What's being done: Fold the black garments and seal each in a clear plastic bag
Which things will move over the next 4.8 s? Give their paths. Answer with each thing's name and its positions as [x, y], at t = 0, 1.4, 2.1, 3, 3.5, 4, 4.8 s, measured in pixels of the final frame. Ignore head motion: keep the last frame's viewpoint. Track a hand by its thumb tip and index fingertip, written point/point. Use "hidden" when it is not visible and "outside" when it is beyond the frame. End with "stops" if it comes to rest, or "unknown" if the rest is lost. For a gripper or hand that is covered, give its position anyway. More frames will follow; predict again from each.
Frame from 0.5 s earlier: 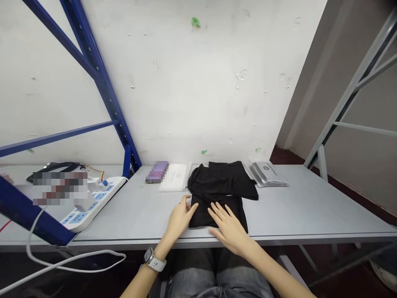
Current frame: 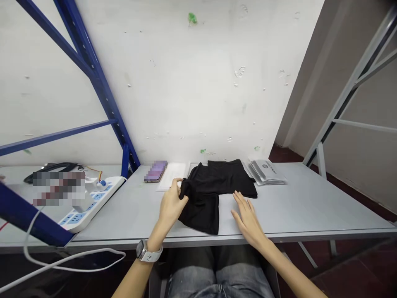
black fabric garment: [200, 209] [219, 211] [226, 219] [219, 213] [218, 209] [212, 216] [206, 212]
clear plastic bag with logo: [174, 174] [169, 200] [174, 220] [190, 216] [190, 212] [188, 209] [190, 203]
left hand: [183, 198]/[185, 183] [178, 209]/[178, 214] [189, 222]/[189, 229] [208, 214]/[209, 221] [206, 213]/[211, 210] [201, 211]/[206, 198] [196, 211]/[202, 199]
right hand: [233, 211]/[233, 193] [220, 230]/[217, 216] [222, 247]/[213, 218] [210, 235]/[200, 218] [204, 221]/[197, 207] [204, 232]/[198, 211] [200, 223]/[195, 207]

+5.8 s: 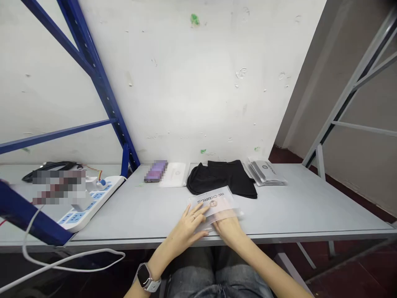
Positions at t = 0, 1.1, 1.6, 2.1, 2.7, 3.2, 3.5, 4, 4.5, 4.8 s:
black fabric garment: [214, 211] [216, 210] [214, 213] [210, 214] [208, 215] [210, 230] [214, 236] [270, 160] hidden hidden
clear plastic bag with logo: [214, 209] [216, 209] [214, 212] [210, 214] [208, 214] [211, 229] [216, 235] [270, 160] [266, 168] [268, 168]
left hand: [207, 232]/[208, 228] [188, 231]/[193, 231] [187, 231]/[191, 236] [176, 221]/[185, 225] [207, 213]/[203, 198] [197, 215]/[199, 202] [200, 215]/[203, 202] [195, 215]/[198, 201] [196, 210]/[200, 199] [199, 189]/[203, 185]
right hand: [212, 216]/[207, 203] [195, 234]/[194, 233] [227, 227]/[223, 229] [237, 234]/[232, 218] [210, 217]/[207, 202] [228, 275]/[220, 228] [230, 240]/[213, 234] [280, 168]/[277, 158] [265, 177]/[262, 168] [243, 193]/[240, 191]

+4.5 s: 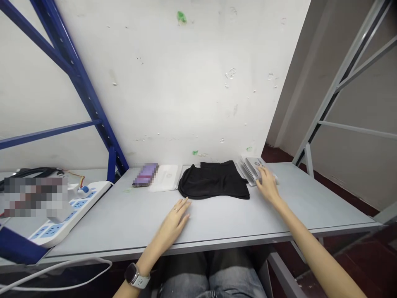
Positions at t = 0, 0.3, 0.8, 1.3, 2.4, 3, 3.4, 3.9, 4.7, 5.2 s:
black fabric garment: [213, 181] [212, 181] [212, 180] [209, 184] [206, 198] [208, 222] [207, 208] [204, 211] [210, 214] [211, 213]
left hand: [188, 214]/[192, 203] [191, 192]/[196, 187] [197, 195]/[198, 190] [177, 193]/[182, 191] [178, 208]/[186, 203] [158, 243]/[165, 239] [164, 196]/[164, 199] [158, 210]/[157, 203] [178, 205]/[179, 202] [189, 213]/[185, 203]
right hand: [257, 177]/[254, 168] [236, 194]/[232, 192] [238, 179]/[234, 180] [240, 191]/[238, 189] [229, 203]/[223, 195] [259, 231]/[256, 234] [238, 187]/[241, 190] [197, 230]/[191, 210] [206, 225]/[199, 208] [203, 232]/[201, 216]

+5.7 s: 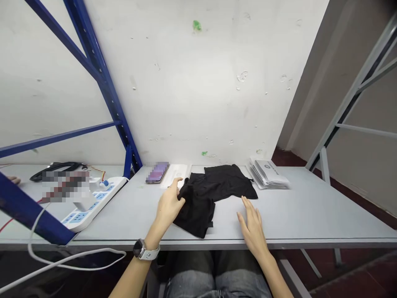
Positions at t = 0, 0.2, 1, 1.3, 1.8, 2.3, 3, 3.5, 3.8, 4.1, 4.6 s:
black fabric garment: [195, 211] [198, 216] [212, 221] [220, 226] [233, 222] [234, 220] [238, 215] [219, 219] [217, 224] [220, 219] [213, 218]
clear plastic bag with logo: [177, 173] [177, 173] [177, 173] [177, 176] [170, 205] [167, 208] [168, 216] [186, 216] stops
left hand: [179, 199]/[183, 181] [198, 209]/[209, 195] [203, 216]/[208, 205] [179, 193]/[181, 186] [170, 226]/[173, 230] [183, 208]/[180, 213] [186, 217]/[184, 224] [202, 215]/[203, 221] [203, 219]/[205, 224] [205, 219]/[206, 226] [201, 216]/[203, 223]
right hand: [240, 213]/[243, 197] [239, 213]/[242, 198] [210, 233]/[206, 213] [223, 239]/[216, 223] [237, 233]/[227, 217] [222, 243]/[220, 212] [230, 222]/[230, 204] [219, 240]/[204, 217] [219, 247]/[197, 231] [209, 234]/[198, 216] [201, 231]/[194, 210]

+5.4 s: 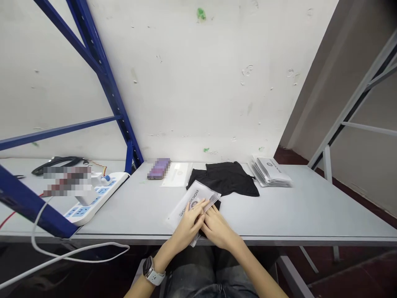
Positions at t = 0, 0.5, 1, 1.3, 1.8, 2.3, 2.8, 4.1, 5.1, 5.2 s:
black fabric garment: [208, 214] [203, 214] [217, 218] [217, 218] [219, 216] [212, 216] [213, 217] [277, 181] hidden hidden
clear plastic bag with logo: [194, 209] [200, 209] [217, 213] [217, 214] [218, 213] [211, 215] [213, 217] [278, 181] [273, 167] [273, 167]
black fabric garment: [224, 179] [224, 179] [224, 179] [224, 179] [224, 179] [224, 179] [224, 179] [224, 179] [219, 199] [220, 211]
left hand: [204, 214]/[212, 208] [210, 221]/[222, 210] [195, 251]/[200, 236] [191, 235]/[196, 239] [197, 238]/[198, 246] [179, 230]/[182, 240] [211, 212]/[211, 196] [195, 214]/[198, 199] [188, 236]/[196, 221] [180, 248]/[192, 233]
right hand: [199, 220]/[194, 202] [200, 228]/[193, 215] [215, 234]/[219, 212] [223, 245]/[213, 237] [204, 240]/[203, 243] [245, 225]/[241, 226] [215, 218]/[211, 199] [295, 191]/[290, 185] [254, 235]/[246, 215] [260, 250]/[250, 226]

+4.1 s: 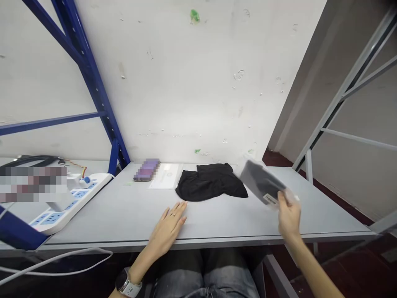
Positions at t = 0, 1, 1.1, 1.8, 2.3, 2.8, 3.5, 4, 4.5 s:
clear plastic bag with logo: [265, 183] [260, 170] stops
black fabric garment: [211, 183] [208, 202] [209, 215] [212, 216] [207, 205] [208, 206] [215, 204] [212, 204] [202, 202]
left hand: [184, 218]/[187, 203] [175, 243]/[184, 226] [167, 256]/[179, 239] [164, 210]/[166, 212] [165, 206]/[162, 209] [162, 203]/[159, 204] [199, 194]/[202, 189] [194, 200]/[189, 197] [181, 197]/[180, 184]
right hand: [281, 193]/[276, 187] [242, 237]/[235, 217] [248, 253]/[239, 229] [253, 203]/[253, 211] [217, 210]/[214, 195] [200, 225]/[199, 204] [213, 211]/[220, 190] [219, 205]/[207, 201] [227, 211]/[223, 195]

